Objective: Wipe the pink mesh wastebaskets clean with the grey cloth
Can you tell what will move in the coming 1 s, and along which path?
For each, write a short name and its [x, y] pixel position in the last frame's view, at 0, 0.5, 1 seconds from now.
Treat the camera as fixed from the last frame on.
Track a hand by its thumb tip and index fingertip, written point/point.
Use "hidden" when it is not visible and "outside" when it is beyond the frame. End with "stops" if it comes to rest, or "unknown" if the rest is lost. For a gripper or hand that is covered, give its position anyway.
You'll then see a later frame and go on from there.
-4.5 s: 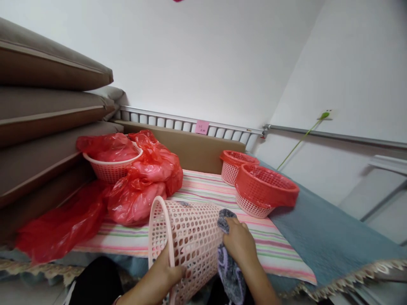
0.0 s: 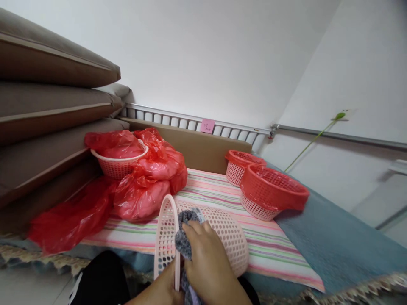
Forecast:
grey cloth: [184, 244] [209, 251] [231, 256]
left hand: [190, 298]/[200, 254] [193, 297]/[204, 250] [202, 292]/[206, 253]
right hand: [190, 252]/[181, 226] [220, 272]/[207, 237] [238, 248]/[228, 221]

